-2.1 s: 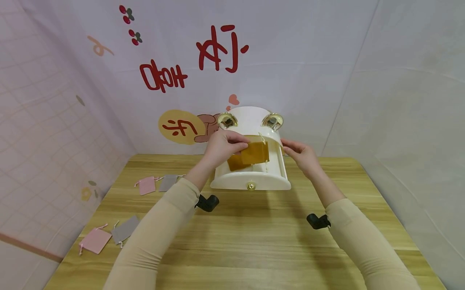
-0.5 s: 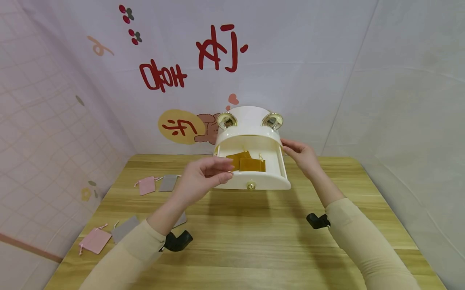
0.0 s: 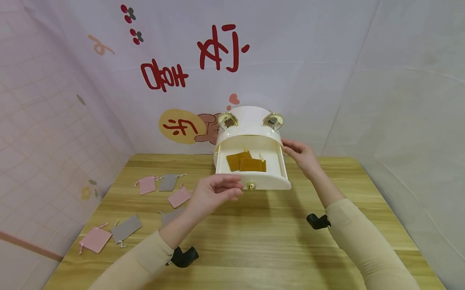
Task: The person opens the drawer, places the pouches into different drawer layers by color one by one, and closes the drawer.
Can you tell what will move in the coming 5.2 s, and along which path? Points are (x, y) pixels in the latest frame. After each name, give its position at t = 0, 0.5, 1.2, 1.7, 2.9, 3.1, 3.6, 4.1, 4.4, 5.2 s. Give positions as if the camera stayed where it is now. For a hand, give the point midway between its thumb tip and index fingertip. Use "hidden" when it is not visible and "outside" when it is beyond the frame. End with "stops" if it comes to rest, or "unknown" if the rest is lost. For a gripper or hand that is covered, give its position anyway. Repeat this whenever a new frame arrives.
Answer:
white arched drawer with gold knob: (251, 180) (251, 180) (251, 180) (252, 177) (251, 152) (250, 149) stops
left hand: (241, 187) (248, 198) (253, 193) (256, 188) (253, 160) (253, 157) (253, 153) (253, 152) (252, 153) (249, 172)

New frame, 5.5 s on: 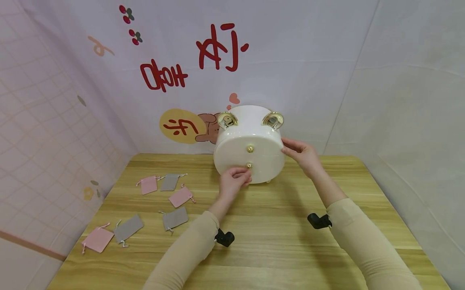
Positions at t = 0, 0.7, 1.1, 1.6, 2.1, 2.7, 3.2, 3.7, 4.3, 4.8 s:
white rectangular drawer with gold knob: (249, 164) (249, 164) (249, 164) (249, 164) (249, 163) (249, 167) (249, 172) (250, 178) (251, 182) (251, 184)
left hand: (251, 172) (251, 169) (252, 168) (251, 167) (251, 167) (250, 173) (250, 180) (252, 189) (253, 196) (252, 199)

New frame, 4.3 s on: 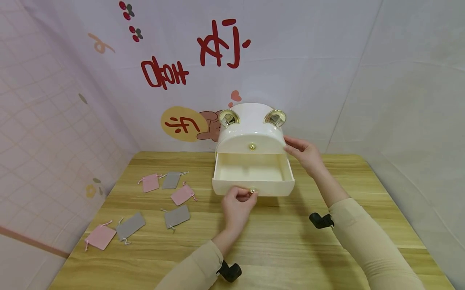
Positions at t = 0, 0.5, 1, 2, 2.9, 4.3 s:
left hand: (255, 195) (254, 198) (254, 200) (246, 203) (188, 194) (125, 207)

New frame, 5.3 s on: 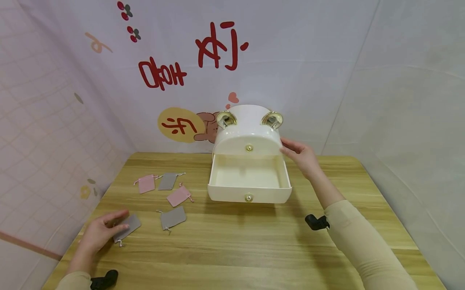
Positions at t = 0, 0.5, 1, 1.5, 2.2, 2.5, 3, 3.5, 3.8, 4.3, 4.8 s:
gray drawstring pouch: (126, 227) (126, 227) (127, 227) (127, 228) (131, 220) (138, 212) (158, 195) (182, 182) (195, 173) (222, 163) (244, 163)
left hand: (127, 220) (129, 221) (130, 222) (131, 222) (131, 211) (137, 204) (158, 188) (184, 174) (197, 165) (226, 156) (249, 156)

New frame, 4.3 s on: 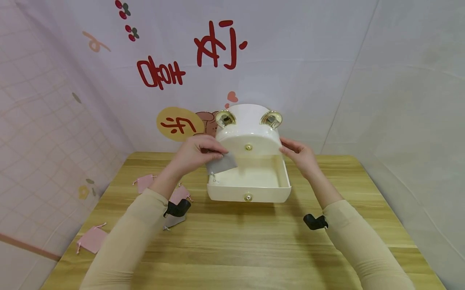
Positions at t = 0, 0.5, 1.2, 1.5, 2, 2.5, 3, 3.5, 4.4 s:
gray drawstring pouch: (221, 163) (243, 162) (250, 165) (251, 167) (250, 183) stops
left hand: (225, 155) (248, 155) (256, 159) (257, 160) (260, 159) (253, 161) (228, 163) (202, 170) (173, 192)

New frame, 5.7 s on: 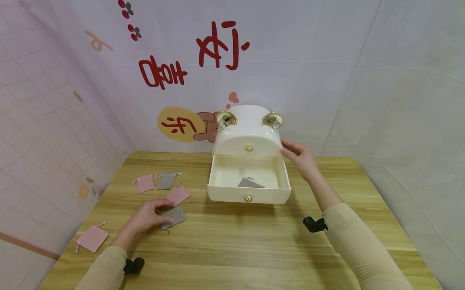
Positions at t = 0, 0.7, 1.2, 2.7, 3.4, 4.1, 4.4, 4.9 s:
gray drawstring pouch: (172, 217) (172, 217) (171, 218) (173, 191) (187, 176) (216, 167) (227, 164) (246, 157)
left hand: (173, 213) (172, 215) (170, 217) (171, 184) (184, 168) (216, 158) (227, 155) (247, 148)

